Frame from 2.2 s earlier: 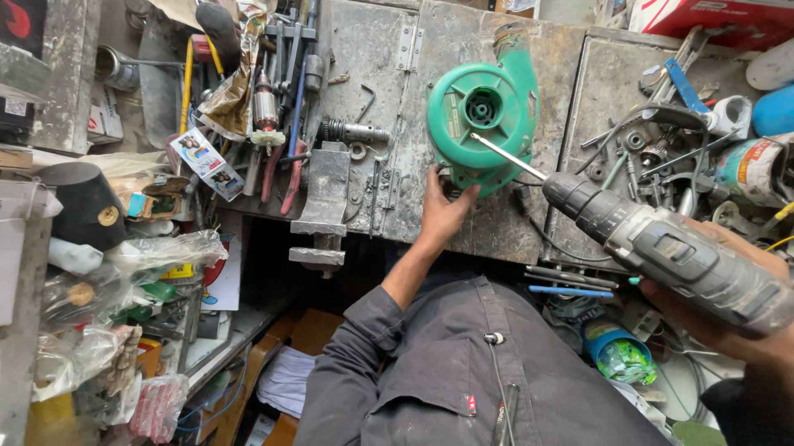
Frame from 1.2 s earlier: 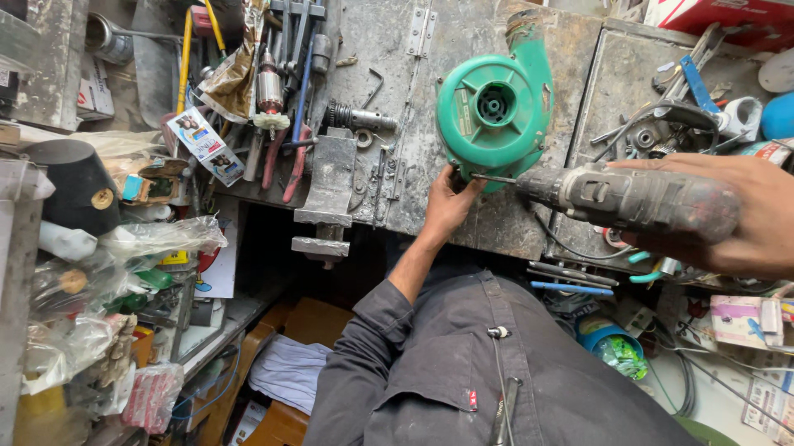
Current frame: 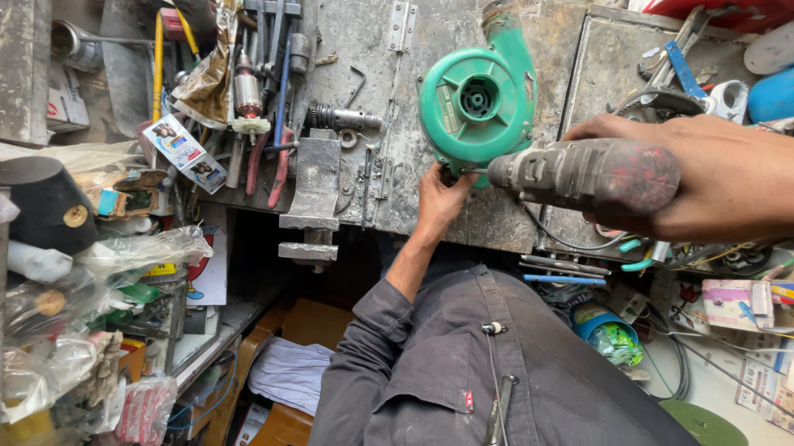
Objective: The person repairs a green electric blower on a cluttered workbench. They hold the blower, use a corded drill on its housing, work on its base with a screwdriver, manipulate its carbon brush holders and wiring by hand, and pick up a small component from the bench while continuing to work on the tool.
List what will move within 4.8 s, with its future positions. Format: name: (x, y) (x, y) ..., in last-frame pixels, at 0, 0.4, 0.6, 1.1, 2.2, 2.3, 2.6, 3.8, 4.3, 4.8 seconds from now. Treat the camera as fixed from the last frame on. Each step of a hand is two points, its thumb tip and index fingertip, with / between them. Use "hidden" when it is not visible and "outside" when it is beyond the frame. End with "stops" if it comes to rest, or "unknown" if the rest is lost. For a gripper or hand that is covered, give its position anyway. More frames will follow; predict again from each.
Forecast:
grey electric drill with screwdriver bit: (588, 176) (587, 177) (599, 181) (670, 195) (642, 198) (648, 194) (639, 209) (627, 193) (629, 186) (634, 180)
left hand: (475, 170)/(469, 162) (472, 169)/(467, 161) (473, 172)/(449, 153) (469, 176)/(461, 165) (473, 173)/(458, 171) (472, 178)/(459, 175) (424, 168)/(422, 165) (458, 153)/(436, 135) stops
right hand: (586, 228)/(564, 146) (598, 231)/(569, 150) (606, 236)/(570, 156) (643, 246)/(611, 176) (637, 250)/(615, 176) (636, 250)/(607, 181) (641, 256)/(612, 178) (618, 242)/(612, 176) (618, 237)/(616, 201) (622, 240)/(606, 198)

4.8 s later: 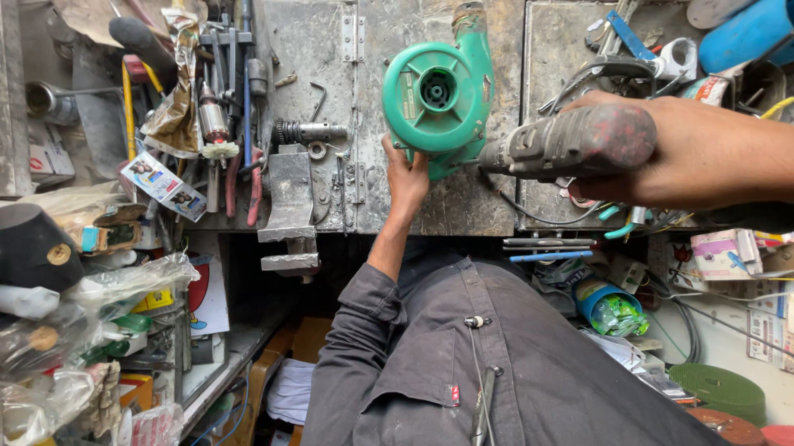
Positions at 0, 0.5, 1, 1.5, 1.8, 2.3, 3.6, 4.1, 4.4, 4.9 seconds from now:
grey electric drill with screwdriver bit: (573, 141) (572, 145) (575, 158) (657, 145) (633, 115) (612, 102) (596, 133) (600, 89) (592, 108) (611, 122)
left hand: (424, 141)/(400, 129) (444, 171)/(413, 154) (450, 167)/(450, 154) (450, 164)/(441, 160) (395, 160)/(393, 152) (471, 170)/(460, 146) (468, 162)/(454, 130) (469, 161)/(455, 130) (470, 159)/(454, 130) (469, 150)/(460, 131)
right hand: (570, 200)/(552, 163) (573, 195)/(571, 152) (569, 207)/(558, 153) (637, 198)/(619, 132) (632, 173)/(626, 144) (598, 157)/(596, 122) (612, 180)/(594, 115) (595, 145)/(583, 113) (593, 160)/(605, 121) (604, 178)/(595, 139)

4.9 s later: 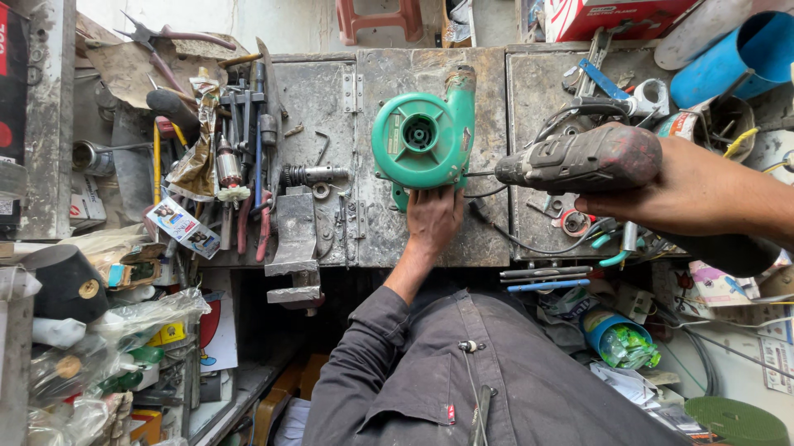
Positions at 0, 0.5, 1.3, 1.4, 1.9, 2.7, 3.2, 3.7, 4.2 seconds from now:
grey electric drill with screwdriver bit: (582, 161) (605, 168) (542, 167) (528, 169) (509, 184) (501, 189) (501, 188) (500, 175) (500, 175)
left hand: (462, 188)/(453, 171) (470, 180)/(467, 160) (457, 182)/(450, 175) (458, 181)/(450, 173) (454, 183)/(449, 176) (444, 194)/(451, 176) (406, 219)/(404, 213) (389, 214)/(381, 204) (448, 209)/(432, 172)
right hand: (581, 212)/(572, 177) (603, 219)/(583, 170) (543, 195)/(555, 143) (535, 197)/(542, 149) (537, 195)/(519, 161) (524, 204)/(506, 165) (527, 206)/(509, 163) (466, 221)/(459, 196) (467, 200)/(471, 182)

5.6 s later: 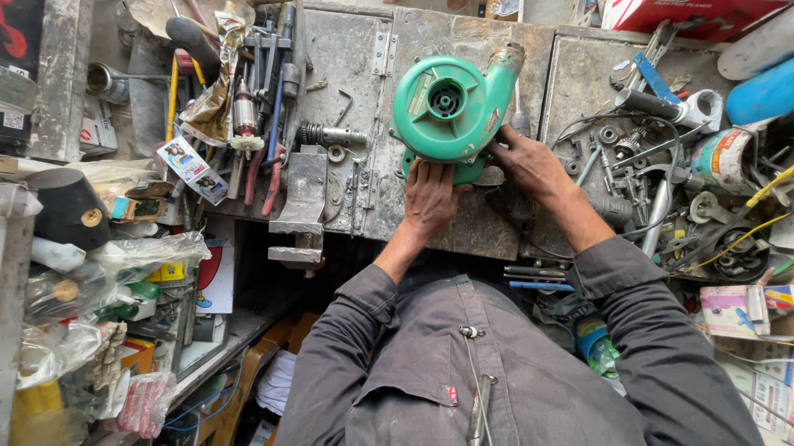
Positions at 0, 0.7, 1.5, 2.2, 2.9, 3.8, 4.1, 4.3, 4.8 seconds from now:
green electric blower: (449, 111) (448, 113) (451, 113) (424, 79) (434, 82) (426, 72) (434, 74) (433, 72) (428, 65)
teal-handled pliers: (624, 261) (624, 261) (624, 261) (624, 261) (624, 261) (618, 254) (617, 252) (617, 253) (651, 264)
left hand: (469, 185)/(451, 157) (468, 185)/(452, 156) (469, 185)/(453, 157) (447, 147)/(430, 123) (464, 156)/(452, 117) (458, 139)/(447, 113) (466, 147)/(455, 117) (465, 144)/(453, 115) (459, 130)/(443, 117)
right hand: (502, 156)/(482, 138) (483, 173)/(476, 160) (479, 165)/(480, 157) (469, 160)/(482, 134) (622, 140)/(624, 131) (604, 253)/(618, 253) (599, 249)/(615, 255) (597, 249)/(620, 247) (602, 257)/(622, 269)

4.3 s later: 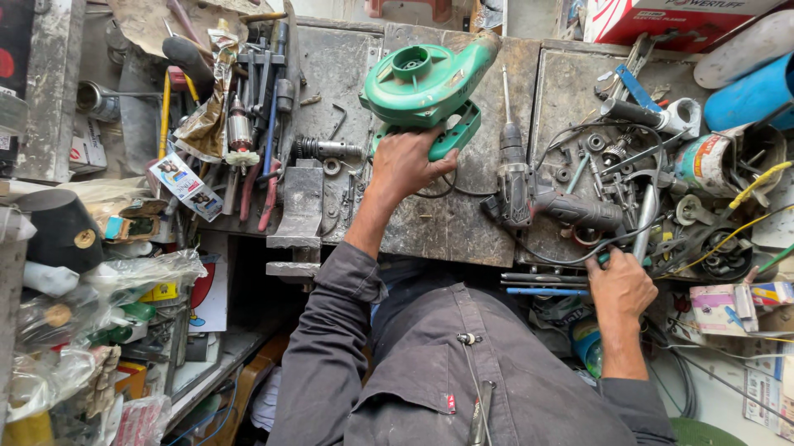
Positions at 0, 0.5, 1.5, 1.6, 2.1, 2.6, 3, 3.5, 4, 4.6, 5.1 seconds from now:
small yellow-handled screwdriver: hidden hidden (604, 263) (595, 263) (597, 269) (617, 257) (621, 248) (598, 256) (592, 255) (599, 345) (578, 305)
teal-handled pliers: (607, 256) (640, 266) (628, 274) stops
flat pale green strip: hidden hidden hidden hidden hidden hidden hidden hidden hidden (659, 289) outside
left hand: (457, 155)/(444, 128) (451, 142)/(435, 130) (446, 150)/(438, 127) stops
right hand: (587, 254)/(609, 251) (592, 261)/(612, 272) (597, 265)/(593, 271) (587, 269)/(586, 277) (606, 292)/(613, 300) (651, 261)/(650, 263) (641, 240)/(643, 238) (592, 240)/(597, 249) (585, 239)/(595, 246) (615, 298)/(615, 290) (773, 330)/(787, 339)

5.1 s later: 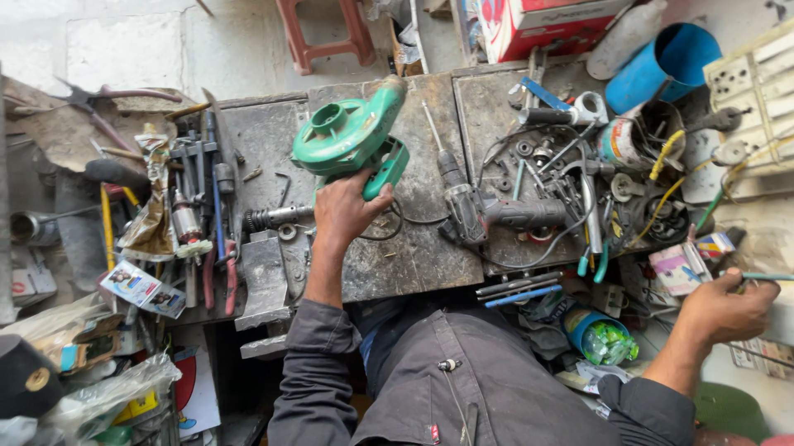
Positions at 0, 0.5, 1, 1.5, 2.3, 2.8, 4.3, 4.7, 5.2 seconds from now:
green electric blower: (347, 138) (348, 135) (351, 128) (364, 133) (360, 134) stops
small yellow-handled screwdriver: (560, 299) (529, 266) (500, 235) (447, 207) (429, 197) (428, 197) (432, 183) stops
flat pale green strip: (765, 276) hidden hidden hidden (689, 260) stops
right hand: (736, 275)/(750, 279) (707, 262)/(708, 255) (496, 228)/(482, 213) (446, 222)/(439, 192) (431, 202)/(424, 187) (429, 203)/(423, 187) (434, 190)/(425, 176) stops

